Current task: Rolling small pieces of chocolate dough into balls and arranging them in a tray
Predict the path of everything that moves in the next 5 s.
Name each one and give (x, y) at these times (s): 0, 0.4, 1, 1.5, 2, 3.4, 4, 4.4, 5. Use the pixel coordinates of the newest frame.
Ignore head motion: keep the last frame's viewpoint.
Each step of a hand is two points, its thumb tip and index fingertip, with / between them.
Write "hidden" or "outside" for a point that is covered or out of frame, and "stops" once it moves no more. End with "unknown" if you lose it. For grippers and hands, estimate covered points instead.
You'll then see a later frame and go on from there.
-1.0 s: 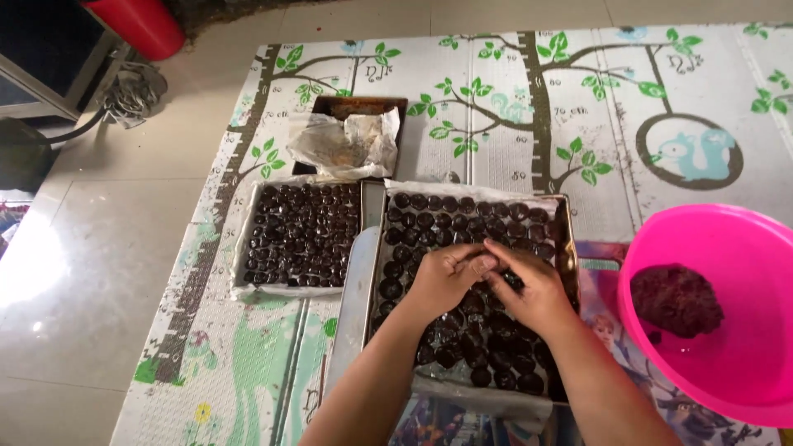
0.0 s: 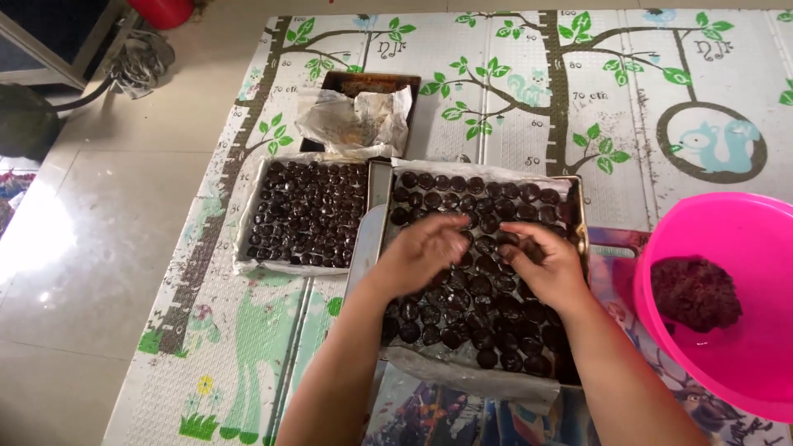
large lined baking tray of chocolate rounds: (480, 276) (480, 276) (480, 276) (480, 276) (480, 276) (474, 322) (439, 321) (457, 354) (480, 323)
small piece of chocolate dough: (509, 240) (508, 237) (496, 247) (494, 237) (491, 240) hidden hidden hidden (549, 277)
left hand: (457, 244)/(462, 221) (477, 252)/(477, 237) (488, 261)/(488, 219) (487, 256)/(486, 219) (486, 248)/(486, 225) (366, 277)/(350, 278) (349, 366)/(349, 390) (373, 427)/(374, 401) (433, 302)/(403, 246)
right hand: (509, 251)/(507, 231) (518, 236)/(513, 223) (502, 242)/(498, 233) (496, 252)/(497, 230) (489, 255)/(491, 223) (560, 426)/(568, 402) (586, 372)/(599, 352) (536, 380)/(543, 357) (548, 295)/(557, 267)

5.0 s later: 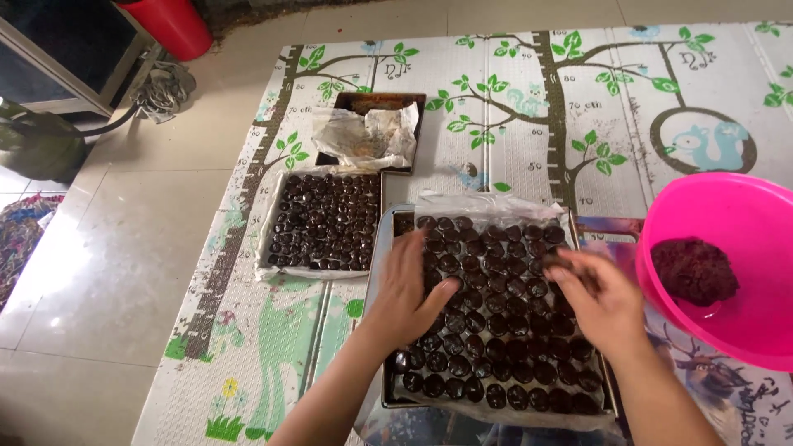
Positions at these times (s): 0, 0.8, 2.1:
small piece of chocolate dough: (554, 261) (502, 229) (477, 224)
left hand: (452, 283)/(422, 236) (496, 225)/(497, 222) (473, 221)/(461, 218)
right hand: (554, 277)/(561, 252) (514, 230)/(513, 226) (481, 266)/(482, 229)

